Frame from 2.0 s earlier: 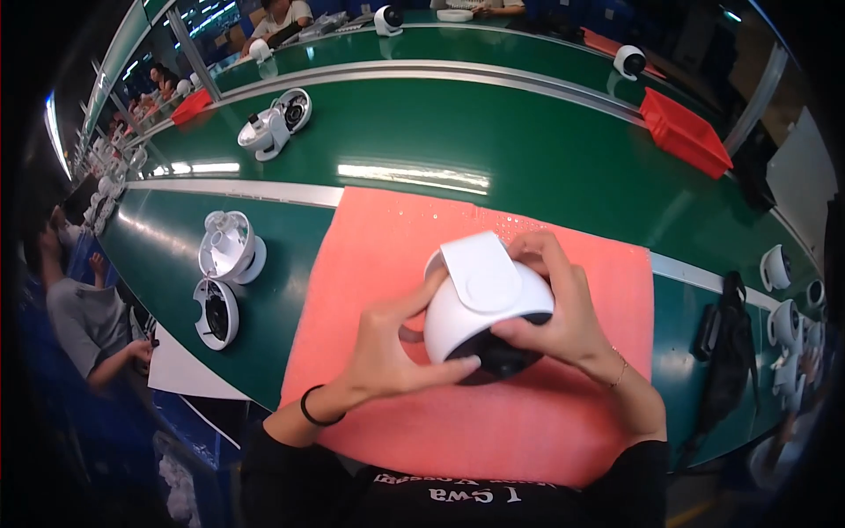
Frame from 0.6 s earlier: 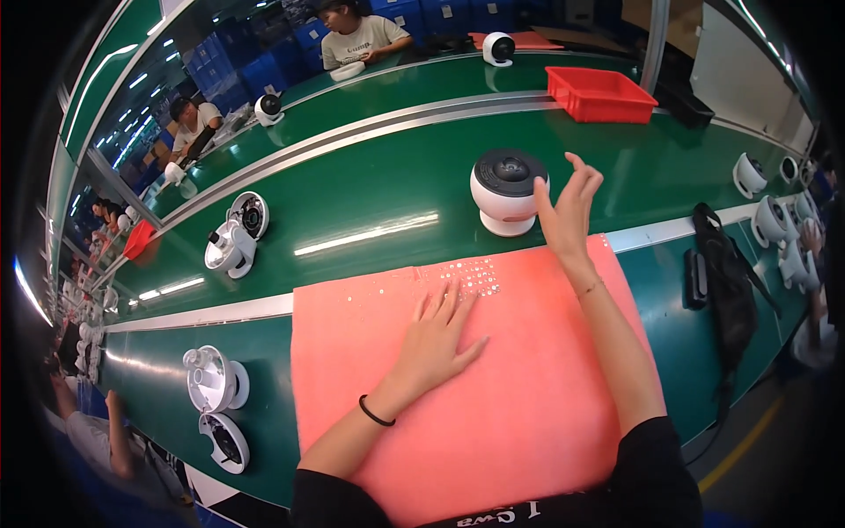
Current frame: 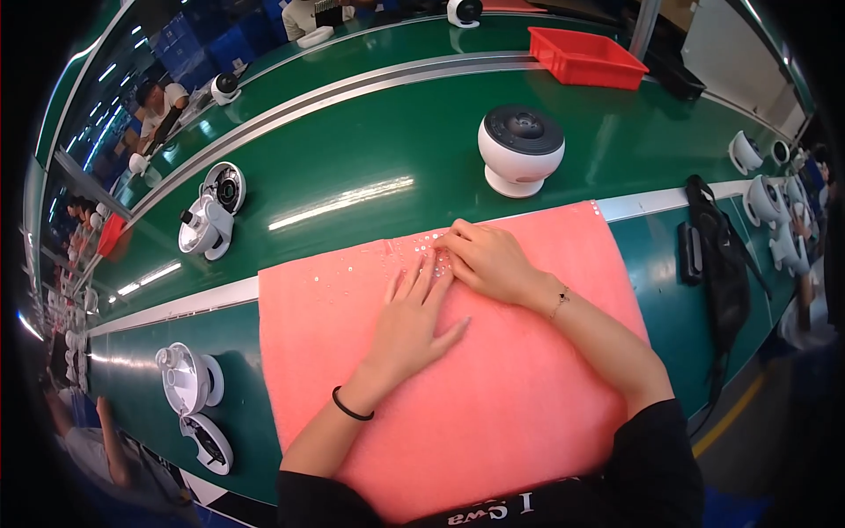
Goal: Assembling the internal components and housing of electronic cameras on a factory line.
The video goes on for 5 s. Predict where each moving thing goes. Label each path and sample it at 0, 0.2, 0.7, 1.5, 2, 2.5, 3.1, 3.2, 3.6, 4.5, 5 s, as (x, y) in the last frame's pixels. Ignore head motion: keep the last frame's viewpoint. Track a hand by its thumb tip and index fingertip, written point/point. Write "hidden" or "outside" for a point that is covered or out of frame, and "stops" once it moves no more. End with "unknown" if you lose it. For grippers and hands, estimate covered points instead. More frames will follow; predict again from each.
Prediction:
white dome camera with black face: (210, 216) (210, 216) (210, 216) (210, 216) (210, 216) (210, 216) (210, 216) (210, 216) (324, 172) (387, 278) (452, 429)
right hand: (456, 258)/(444, 247) (457, 260)/(447, 247) (458, 256)/(446, 245) (458, 259)/(447, 245) (460, 257)/(451, 244) (460, 256)/(454, 246) (465, 255)/(454, 244) (468, 256)/(456, 244) (477, 256)/(463, 244) (581, 342)/(572, 331) (530, 427)/(528, 359)

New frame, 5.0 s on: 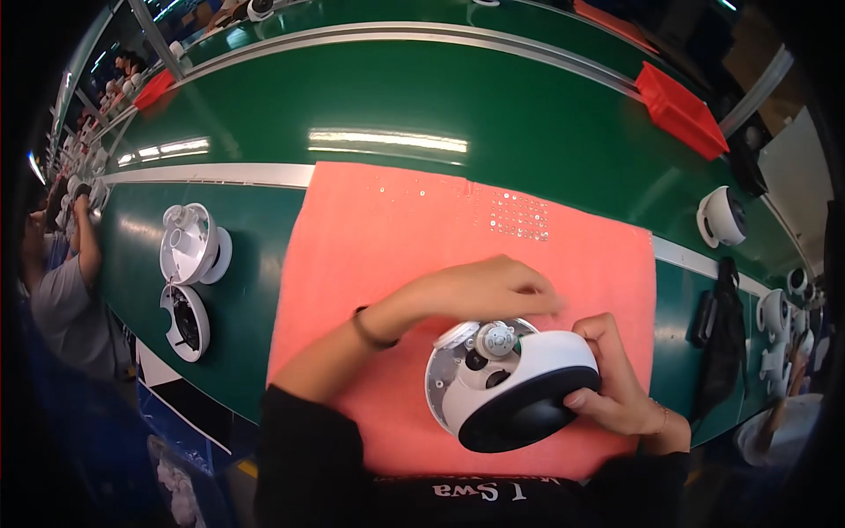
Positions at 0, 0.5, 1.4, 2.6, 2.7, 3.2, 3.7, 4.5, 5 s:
white dome camera with black face: (512, 383) (494, 380) (489, 381) (493, 369) (494, 369) (500, 267) (456, 144) (548, 138) (573, 145)
left hand: (542, 315)/(530, 319) (454, 437)/(431, 393) (460, 417)/(404, 400) (445, 396)/(402, 383) (462, 400)/(442, 369) (479, 326)/(444, 201) (345, 128)/(408, 96) (502, 281)/(508, 223) (503, 280)/(507, 224)
right hand: (551, 406)/(567, 342) (527, 384)/(537, 336) (515, 418)/(496, 387) (517, 364)/(518, 288) (516, 359)/(511, 300) (517, 283)/(530, 197) (462, 230)/(529, 103) (593, 132)/(580, 132) (580, 173)/(596, 148)

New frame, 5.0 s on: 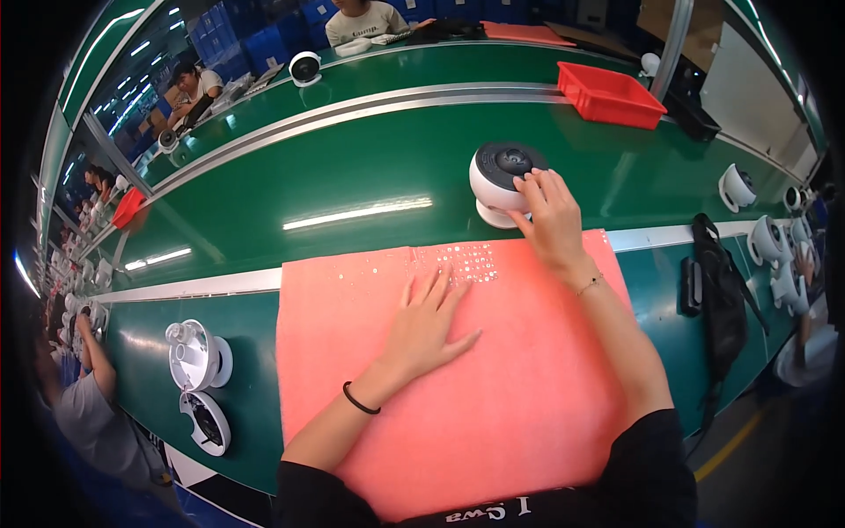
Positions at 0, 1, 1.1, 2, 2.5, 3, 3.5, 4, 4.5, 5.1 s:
white dome camera with black face: (508, 183) (650, 185) stops
right hand: (517, 209)/(523, 181) (663, 321)/(667, 313) (663, 321)/(668, 314) (610, 248)/(613, 247) (609, 245)/(611, 243) (607, 252)/(609, 248) (610, 253)/(610, 249) (603, 249)/(608, 247) (597, 234)/(594, 229) (599, 244)/(582, 226)

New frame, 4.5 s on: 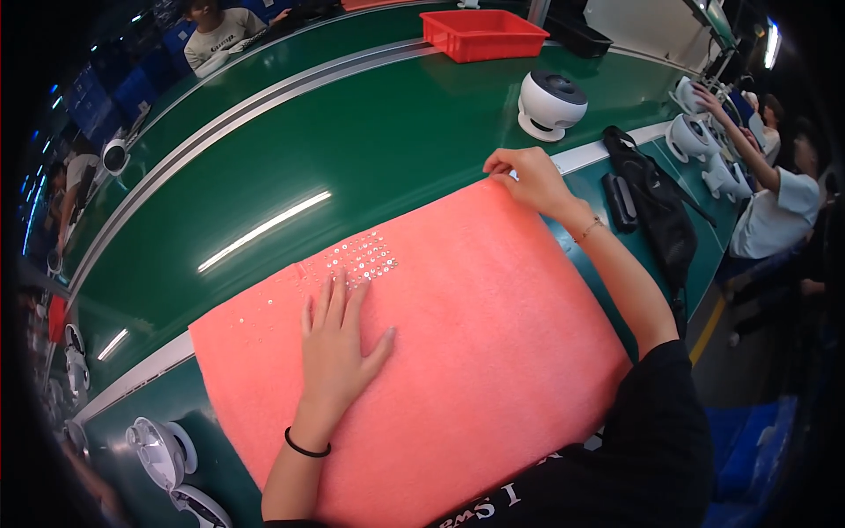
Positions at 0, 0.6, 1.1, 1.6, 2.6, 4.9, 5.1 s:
right hand: (498, 175)/(492, 171) (502, 185)/(478, 172) (512, 194)/(476, 173) (523, 199)/(495, 175) (520, 204)/(501, 186) (499, 175)/(492, 175) (502, 175)/(494, 174)

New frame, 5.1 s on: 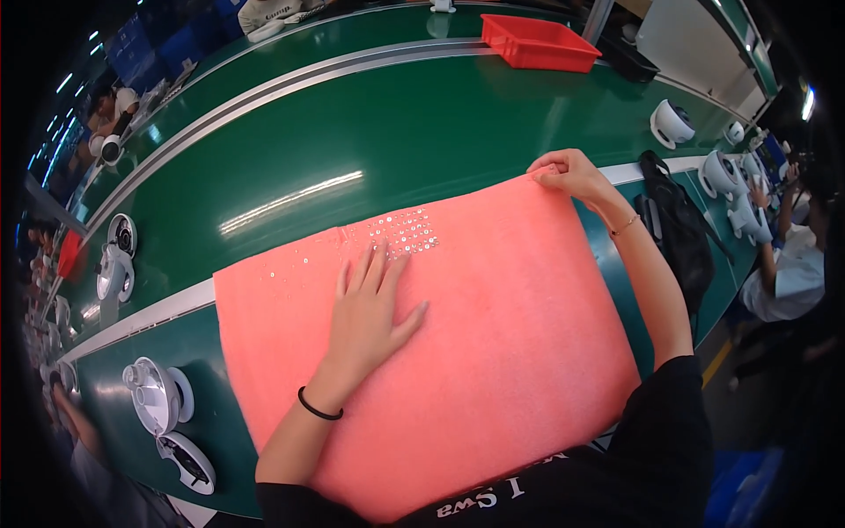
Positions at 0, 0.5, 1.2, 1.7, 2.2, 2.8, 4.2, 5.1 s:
white dome camera with black face: (116, 263) (116, 263) (116, 263) (116, 263) (116, 263) (116, 263) (151, 228) (145, 395)
right hand: (539, 180)/(530, 176) (539, 182)/(530, 179) (544, 164)/(531, 173) (532, 178)/(526, 156) (415, 237)/(403, 221) unknown

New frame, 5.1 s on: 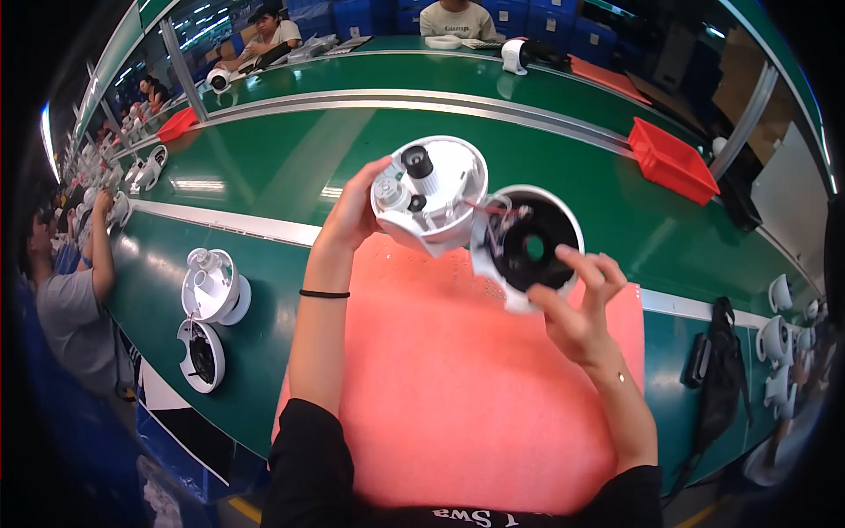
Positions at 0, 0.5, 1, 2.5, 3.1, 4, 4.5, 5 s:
white dome camera with black face: (446, 205) (462, 442) (474, 428) (465, 424) (470, 423) (445, 267) (499, 199) (546, 207)
left hand: (382, 155)/(410, 170) (509, 406)/(498, 408) (421, 463)/(417, 432) (440, 461)/(398, 456) (426, 454)/(391, 443) (358, 249)/(407, 231) (451, 181)/(468, 198) (496, 339)/(493, 288)
right hand: (542, 298)/(537, 298) (545, 470)/(502, 436) (513, 423)/(490, 389) (474, 389)/(510, 367) (476, 387)/(507, 370) (447, 326)/(491, 202) (507, 206)/(517, 192) (569, 200)/(555, 197)

